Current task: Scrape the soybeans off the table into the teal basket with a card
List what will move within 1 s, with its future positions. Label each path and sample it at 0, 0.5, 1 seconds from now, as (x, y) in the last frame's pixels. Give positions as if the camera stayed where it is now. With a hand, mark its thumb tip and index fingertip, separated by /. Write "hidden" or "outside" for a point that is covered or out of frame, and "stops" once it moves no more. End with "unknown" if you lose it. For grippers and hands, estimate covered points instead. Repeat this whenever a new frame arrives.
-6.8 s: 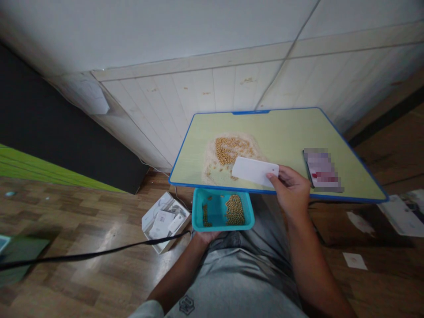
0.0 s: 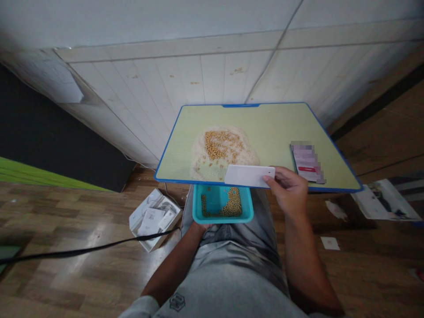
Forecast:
right hand: (259, 174)/(263, 173) (251, 172)/(254, 168) (250, 173)/(253, 170)

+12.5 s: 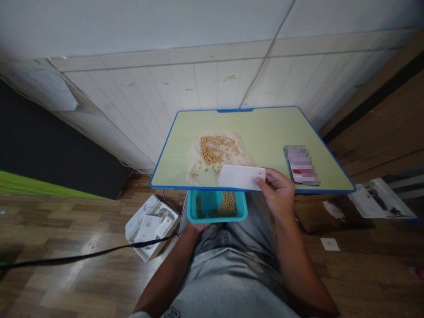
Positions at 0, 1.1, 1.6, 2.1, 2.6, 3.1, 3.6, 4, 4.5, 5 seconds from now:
white plastic card: (242, 178) (240, 176) (241, 178) (232, 179) (250, 167) (252, 161) (248, 163) (246, 163) (244, 167) (247, 169)
right hand: (250, 176)/(253, 173) (249, 174)/(251, 172) (249, 175)/(252, 174) (241, 179)/(242, 176) (257, 169)/(260, 165) (260, 166)/(262, 162) (258, 166)/(258, 162) (255, 166)/(255, 162) (254, 168)/(255, 165) (257, 170)/(258, 167)

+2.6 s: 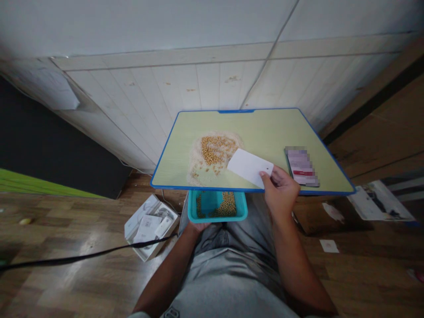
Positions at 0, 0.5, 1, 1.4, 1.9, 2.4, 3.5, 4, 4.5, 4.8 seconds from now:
white plastic card: (250, 168) (253, 162) (248, 164) (247, 164) (245, 168) (247, 170) (241, 177) (238, 179) (226, 179) (234, 172)
right hand: (257, 170)/(260, 166) (261, 167)/(263, 163) (259, 167)/(258, 163) (256, 167)/(256, 163) (254, 169)/(256, 166) (258, 171)/(259, 168) (250, 176)/(252, 173) (247, 179)/(248, 175) (236, 177)/(237, 175) (243, 172)/(244, 170)

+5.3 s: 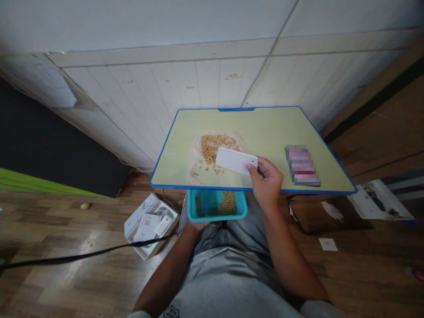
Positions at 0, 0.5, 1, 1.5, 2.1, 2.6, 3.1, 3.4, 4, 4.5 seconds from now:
white plastic card: (237, 162) (235, 163) (233, 167) (232, 168) (232, 172) (231, 176) (236, 172) (235, 176) (242, 169) (237, 174)
right hand: (245, 164)/(246, 161) (243, 164)/(244, 161) (242, 166)/(243, 164) (241, 167)/(241, 165) (241, 170)/(242, 168) (240, 174)/(241, 171) (245, 171)/(246, 169) (244, 175)/(245, 171) (251, 169)/(253, 166) (246, 173)/(247, 170)

